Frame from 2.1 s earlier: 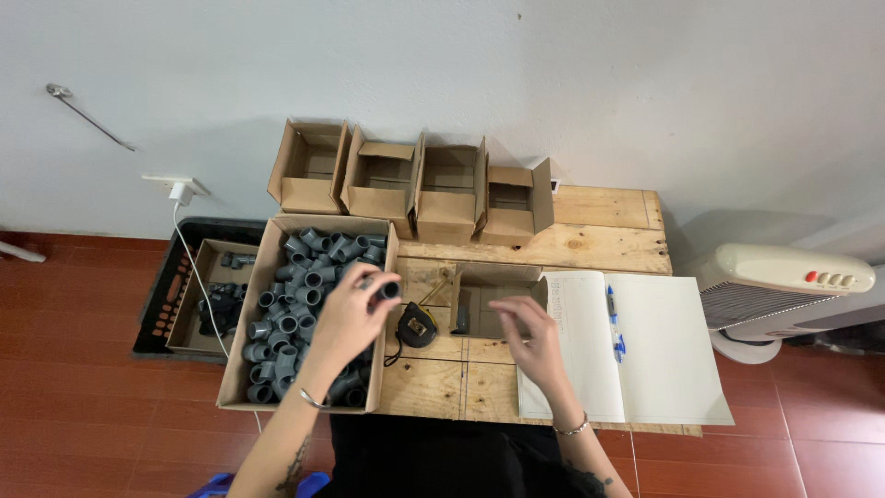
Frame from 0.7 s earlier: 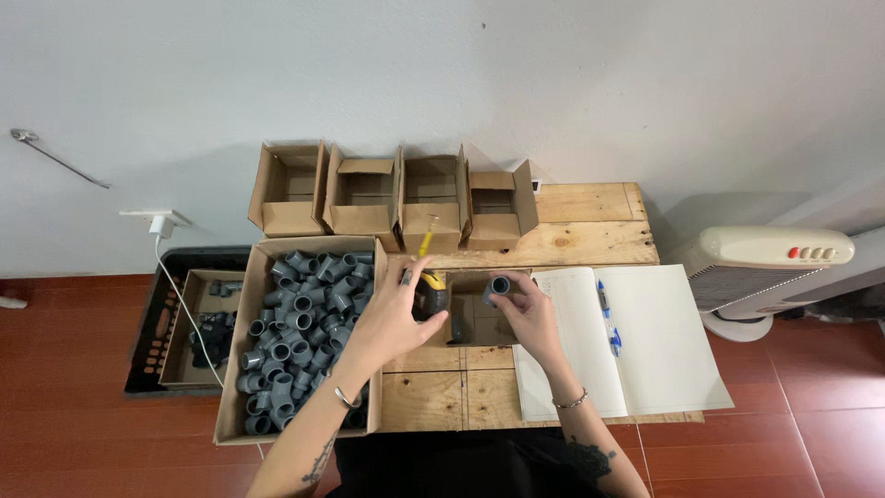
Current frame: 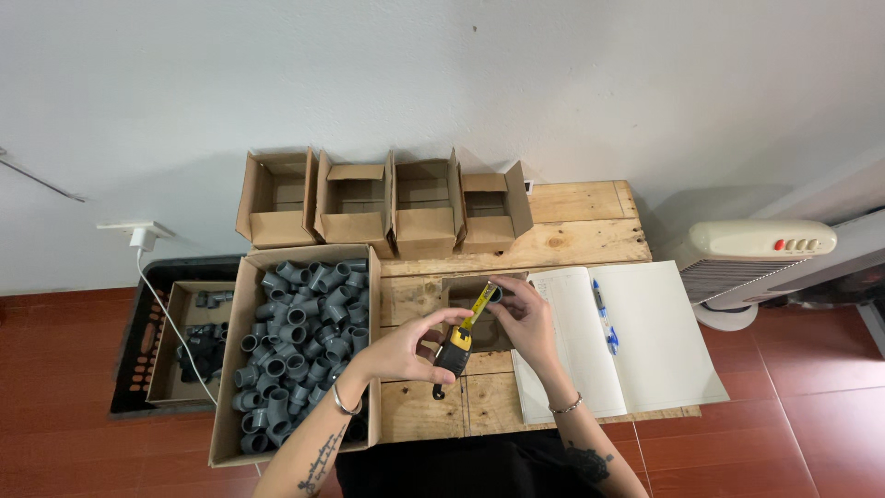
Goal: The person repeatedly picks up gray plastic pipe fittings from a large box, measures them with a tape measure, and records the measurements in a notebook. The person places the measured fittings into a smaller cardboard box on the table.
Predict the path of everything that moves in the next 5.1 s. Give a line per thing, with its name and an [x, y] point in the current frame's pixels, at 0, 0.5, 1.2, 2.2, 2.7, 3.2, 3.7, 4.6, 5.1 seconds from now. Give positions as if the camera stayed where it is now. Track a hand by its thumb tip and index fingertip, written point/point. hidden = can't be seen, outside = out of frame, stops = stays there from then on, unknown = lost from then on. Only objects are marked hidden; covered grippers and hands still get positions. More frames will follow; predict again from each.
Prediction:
right hand: [487, 304]/[491, 279] [487, 303]/[491, 280] [488, 303]/[491, 280] [497, 290]/[495, 271] [497, 289]/[495, 271] [498, 290]/[496, 271] [503, 287]/[498, 271] [513, 281]/[504, 274] [512, 281]/[503, 274]

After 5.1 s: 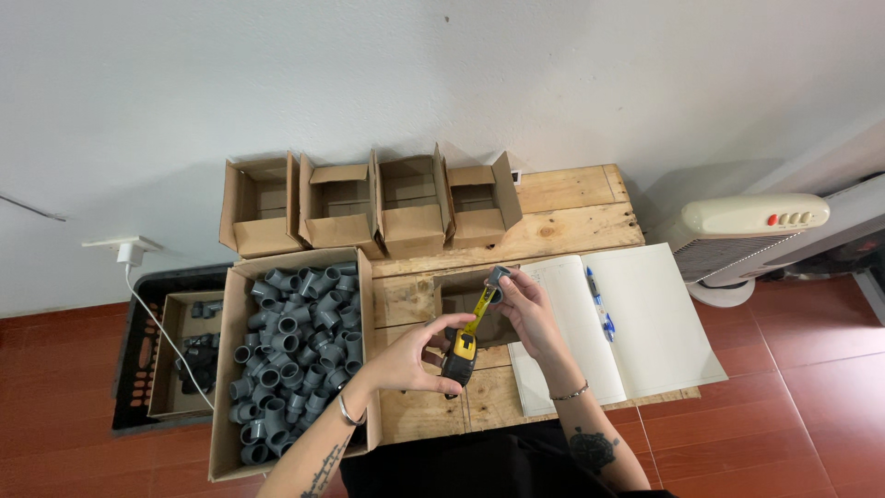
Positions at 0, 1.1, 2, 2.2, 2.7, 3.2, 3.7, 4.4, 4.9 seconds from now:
gray plastic pipe elbow: [498, 282] [497, 283] [479, 288] [479, 288] [480, 289] [480, 289] [485, 288] stops
left hand: [462, 397]/[472, 317] [462, 396]/[470, 316] [469, 390]/[472, 310] [469, 390]/[472, 311] [470, 390]/[473, 311] [469, 389]/[472, 310] [468, 391]/[471, 310] [472, 384]/[464, 299] [475, 385]/[467, 303]
right hand: [502, 277]/[493, 270] [502, 277]/[492, 269] [489, 287]/[479, 278] [491, 285]/[479, 278] [492, 285]/[481, 280] [493, 285]/[482, 279] [495, 285]/[483, 278] [485, 295]/[488, 278] [485, 295]/[488, 279]

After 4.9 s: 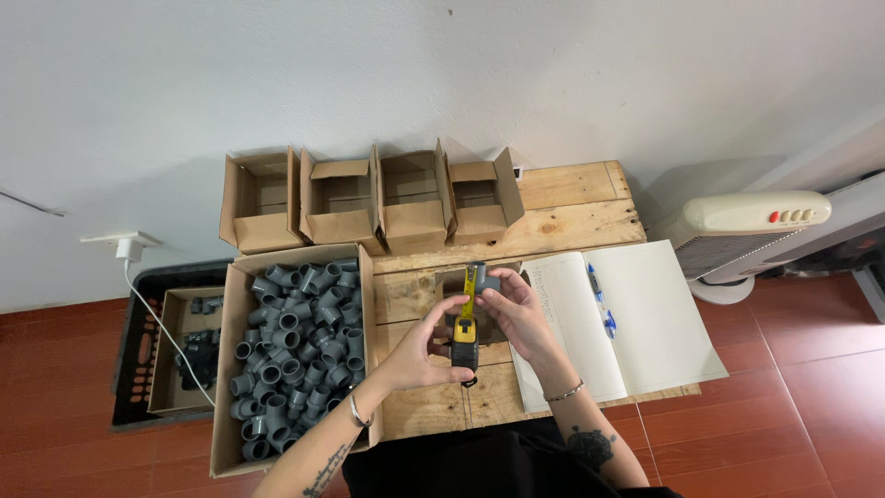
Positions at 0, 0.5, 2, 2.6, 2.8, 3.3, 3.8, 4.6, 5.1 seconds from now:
gray plastic pipe elbow: [483, 278] [482, 279] [497, 287] [499, 287] [499, 287] [499, 287] [479, 269] stops
left hand: [475, 381]/[467, 300] [474, 381]/[466, 301] [477, 392]/[480, 312] [477, 393]/[480, 314] [476, 393]/[481, 314] [477, 392]/[480, 315] [477, 390]/[477, 310] stops
right hand: [485, 292]/[489, 275] [485, 292]/[489, 275] [511, 270]/[488, 273] [512, 269]/[489, 274] [513, 269]/[488, 275] [513, 269]/[487, 275] [497, 280]/[486, 266] stops

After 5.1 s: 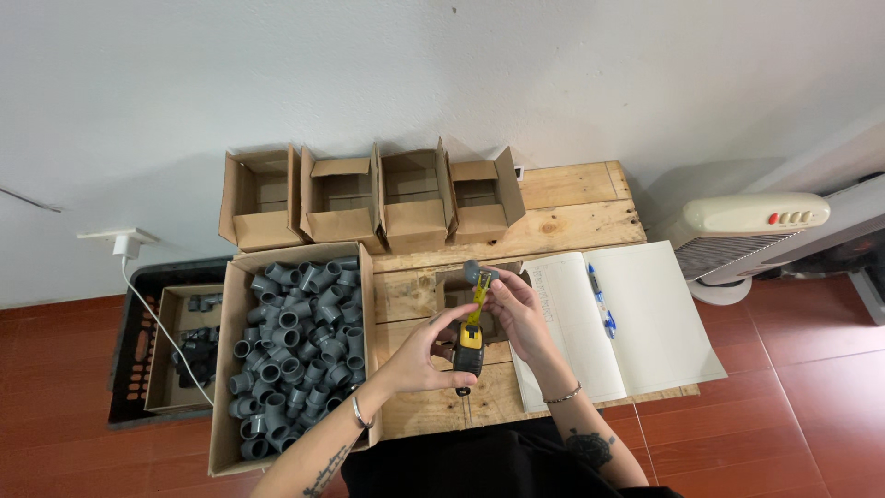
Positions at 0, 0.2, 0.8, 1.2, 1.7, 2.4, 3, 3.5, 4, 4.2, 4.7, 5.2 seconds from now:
gray plastic pipe elbow: [477, 273] [477, 272] [500, 281] [490, 292] [464, 298] [449, 305] stops
black and yellow tape measure: [469, 350] [469, 349] [412, 310] [420, 342] hidden hidden hidden hidden hidden hidden hidden hidden
left hand: [478, 386]/[477, 307] [478, 386]/[477, 307] [438, 324]/[414, 286] [432, 356]/[412, 342] [457, 337]/[438, 288] [446, 333]/[433, 289] [448, 328]/[432, 292] [443, 328]/[430, 291] [444, 324]/[430, 291] [445, 325]/[433, 288] [448, 323]/[431, 290] [448, 328]/[430, 296]
right hand: [493, 282]/[483, 269] [494, 282]/[484, 268] [517, 282]/[511, 283] [508, 293]/[491, 272] [463, 307]/[468, 288] [474, 303]/[469, 297] [593, 293]/[589, 275] [576, 274]/[571, 265] [568, 272]/[567, 276] [567, 273]/[566, 276] [585, 275]/[584, 272] [611, 287]/[589, 280]

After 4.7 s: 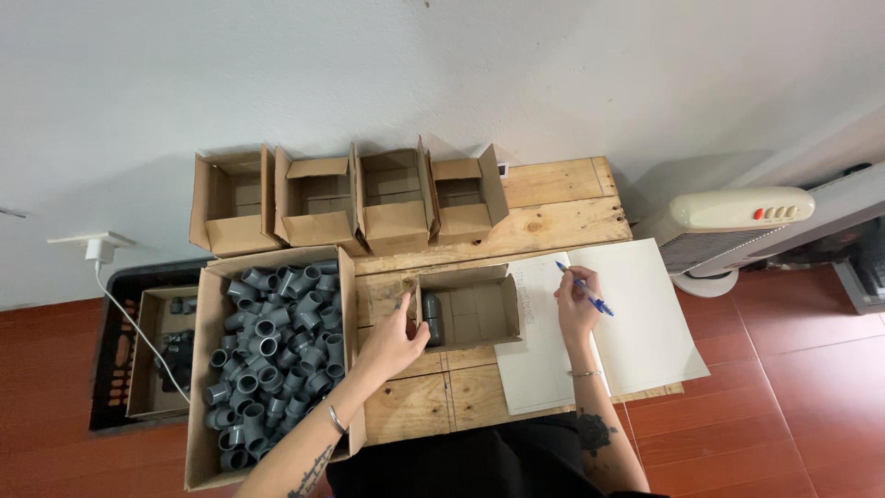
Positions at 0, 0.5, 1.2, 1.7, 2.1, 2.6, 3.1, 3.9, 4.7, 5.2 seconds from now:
gray plastic pipe elbow: hidden hidden hidden [322, 359] [393, 352] [462, 313] [474, 302] [477, 285] stops
black and yellow tape measure: hidden hidden [396, 366] [396, 366] [396, 366] [406, 351] [402, 333] [446, 359] stops
left hand: [431, 329]/[414, 295] [430, 336]/[412, 301] [354, 311]/[356, 298] [333, 379]/[334, 349] [391, 365]/[387, 343] [421, 358]/[404, 324] [413, 358]/[396, 328] [450, 395]/[455, 316] stops
right hand: [571, 275]/[570, 271] [597, 287]/[576, 280] [556, 299]/[537, 295] [514, 313]/[495, 314] [444, 348]/[428, 329] [450, 327]/[455, 296] [464, 312]/[466, 285] [470, 298]/[474, 271] stops

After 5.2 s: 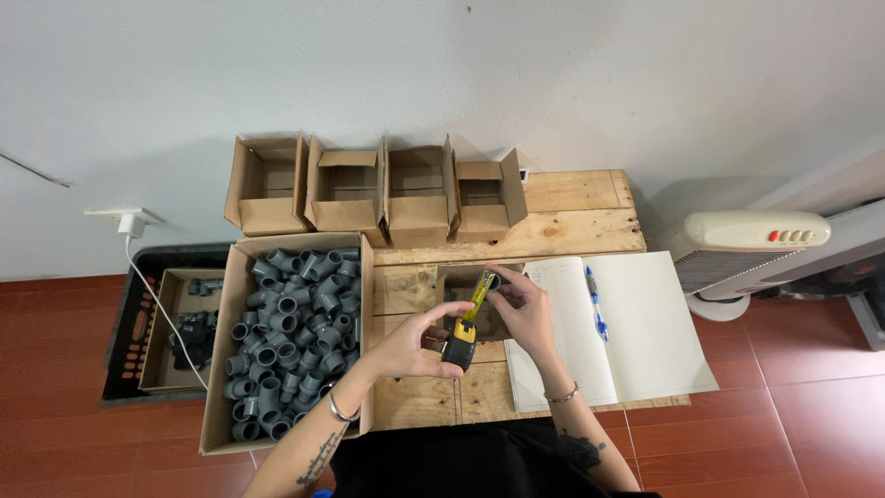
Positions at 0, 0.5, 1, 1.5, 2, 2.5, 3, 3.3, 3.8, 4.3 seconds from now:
right hand: [485, 293]/[489, 267] [485, 290]/[486, 264] [493, 279]/[490, 266] [494, 281]/[490, 266] [494, 281]/[491, 266] [494, 279]/[489, 266] [506, 272]/[496, 271] stops

